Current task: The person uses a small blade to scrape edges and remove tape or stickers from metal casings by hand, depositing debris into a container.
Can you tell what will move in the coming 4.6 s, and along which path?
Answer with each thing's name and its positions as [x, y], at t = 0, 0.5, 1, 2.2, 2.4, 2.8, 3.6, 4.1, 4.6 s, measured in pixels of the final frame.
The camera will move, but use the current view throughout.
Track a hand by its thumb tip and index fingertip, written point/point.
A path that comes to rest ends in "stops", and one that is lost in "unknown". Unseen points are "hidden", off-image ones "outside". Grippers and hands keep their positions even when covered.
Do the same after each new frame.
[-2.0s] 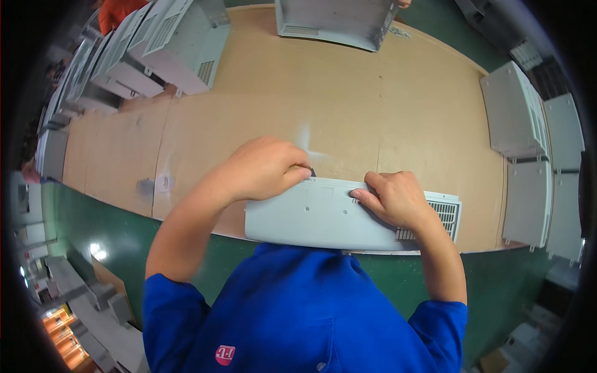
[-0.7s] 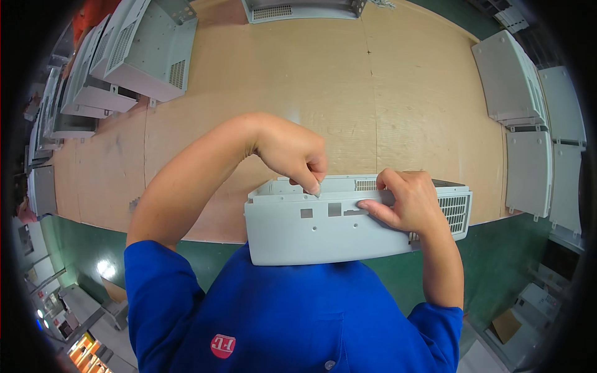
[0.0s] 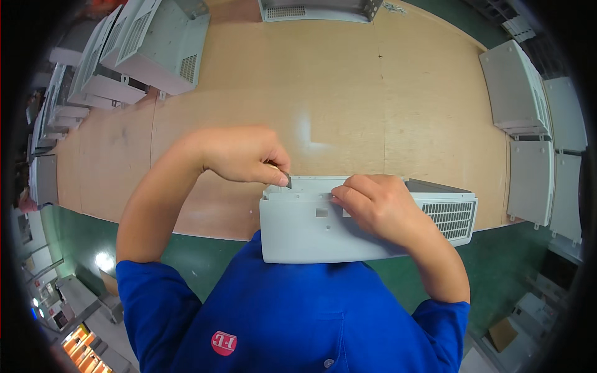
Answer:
light gray vented metal casing: [362, 224] [360, 222] [362, 223] [360, 223] [361, 222] [366, 221] [366, 219] [366, 220] [326, 208]
small yellow-handled blade: [287, 180] [296, 189] [296, 193] [296, 192] [297, 192] [324, 185] [332, 185] [311, 149] [311, 159]
left hand: [283, 182]/[277, 183] [284, 185]/[277, 184] [292, 192]/[283, 191] [296, 194]/[277, 190] [297, 194]/[278, 190] [316, 181]/[312, 180] [329, 188]/[316, 186] [307, 156]/[298, 157] [317, 189]/[307, 171]
right hand: [348, 202]/[345, 193] [353, 205]/[357, 201] [346, 195]/[349, 194] [360, 205]/[355, 199] [360, 203]/[358, 200] [358, 200]/[356, 189] [351, 199]/[354, 187] [352, 194]/[349, 191] [339, 129]/[337, 133]

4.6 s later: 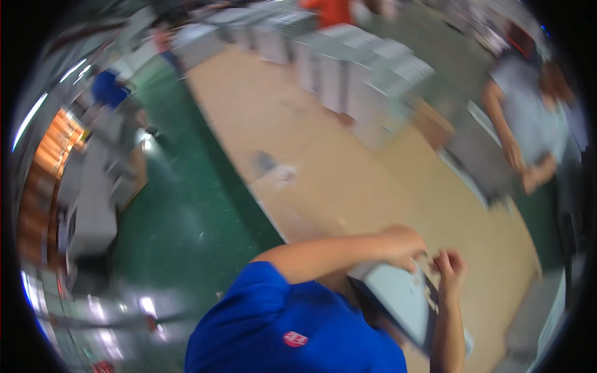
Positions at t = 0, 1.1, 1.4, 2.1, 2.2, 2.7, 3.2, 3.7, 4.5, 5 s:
light gray vented metal casing: [403, 303] [403, 303] [403, 303] [403, 303] [403, 303] [396, 302] [394, 297] stops
small yellow-handled blade: [423, 254] [413, 228] [363, 194] [270, 164] [275, 169] [286, 164] [347, 259] [346, 270] stops
left hand: [411, 271]/[414, 258] [418, 235]/[416, 229] [369, 198]/[366, 197] [275, 167]/[269, 170] [277, 173]/[272, 174] [289, 175]/[285, 167] [350, 262]/[351, 261] [350, 274]/[345, 275] [348, 273]/[345, 274] [348, 272]/[349, 270]
right hand: [444, 252]/[441, 253] [425, 236]/[420, 239] [381, 202]/[378, 203] [369, 207]/[367, 203] [403, 226]/[401, 223] [432, 283]/[432, 284] [429, 273]/[425, 291] [426, 272]/[423, 290] stops

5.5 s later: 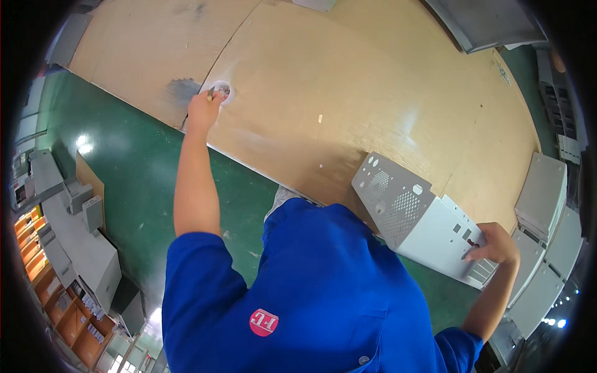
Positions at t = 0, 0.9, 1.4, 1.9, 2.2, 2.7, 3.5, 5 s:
light gray vented metal casing: [424, 224] [408, 166] [397, 167] [445, 180] [440, 182] [435, 184] [442, 183] [442, 183]
small yellow-handled blade: [211, 94] [204, 112] [288, 179] [262, 168] [343, 211] [395, 228] [393, 218] [374, 208]
left hand: [219, 93]/[215, 96] [219, 111]/[216, 117] [304, 176]/[303, 175] [280, 167]/[280, 168] [351, 215]/[358, 207] [408, 207]/[412, 207] [409, 200]/[414, 204] [390, 181]/[395, 186]
right hand: [467, 261]/[470, 239] [380, 223]/[385, 225] [460, 133]/[439, 132] [481, 226]/[479, 209] [465, 226]/[466, 209] [462, 224]/[446, 206] [445, 229]/[430, 217] [419, 200]/[430, 200]

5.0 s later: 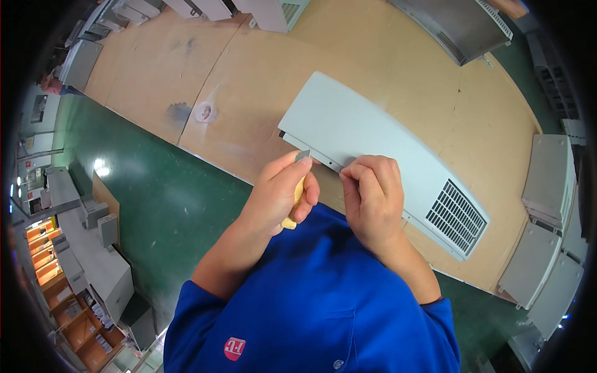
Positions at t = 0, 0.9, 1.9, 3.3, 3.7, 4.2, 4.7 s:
light gray vented metal casing: [382, 159] [382, 159] [357, 154] [420, 148] [446, 135] [486, 193] [450, 152]
small yellow-handled blade: [298, 186] [271, 182] [194, 117] [232, 142] [259, 153] [340, 189] hidden
left hand: [308, 158]/[321, 166] [295, 173]/[302, 169] [200, 116]/[199, 120] [244, 143]/[246, 130] [296, 123]/[291, 114] [358, 180]/[356, 170] [329, 154]/[329, 144]
right hand: [349, 176]/[353, 171] [319, 172]/[317, 166] [411, 204]/[389, 178] [531, 269]/[536, 207] [539, 312]/[559, 255] [510, 285]/[520, 258] [523, 242]/[526, 202]

